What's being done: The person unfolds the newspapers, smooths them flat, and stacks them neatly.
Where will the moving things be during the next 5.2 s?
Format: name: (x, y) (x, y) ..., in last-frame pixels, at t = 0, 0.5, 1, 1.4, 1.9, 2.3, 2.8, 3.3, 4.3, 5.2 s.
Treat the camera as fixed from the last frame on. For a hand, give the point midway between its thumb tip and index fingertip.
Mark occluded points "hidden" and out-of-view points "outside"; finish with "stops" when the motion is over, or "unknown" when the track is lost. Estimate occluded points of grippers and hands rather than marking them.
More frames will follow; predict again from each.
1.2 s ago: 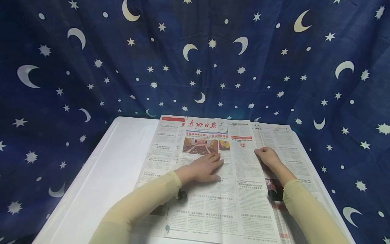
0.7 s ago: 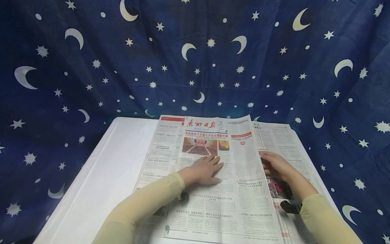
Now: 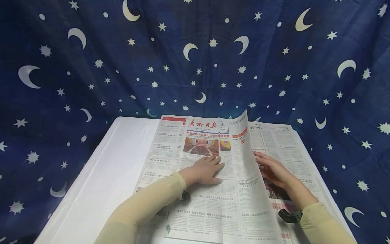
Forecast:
newspaper with red masthead: (221, 183) (221, 183) (221, 183) (220, 183) (219, 182) (220, 183) (222, 183) (225, 181) (218, 175) (218, 175)
right hand: (255, 155) (253, 156) (252, 157) (250, 159) (249, 158) (246, 157) (244, 158) (251, 160) (271, 155) (285, 152)

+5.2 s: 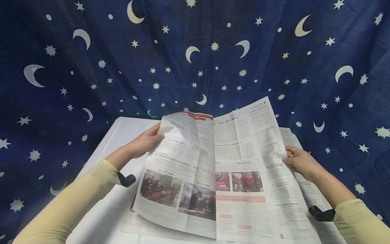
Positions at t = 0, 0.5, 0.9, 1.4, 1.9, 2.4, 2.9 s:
left hand: (165, 127) (157, 128) (151, 129) (148, 133) (149, 141) (147, 152) (147, 154)
right hand: (284, 154) (294, 157) (304, 158) (311, 161) (312, 165) (309, 168) (310, 171)

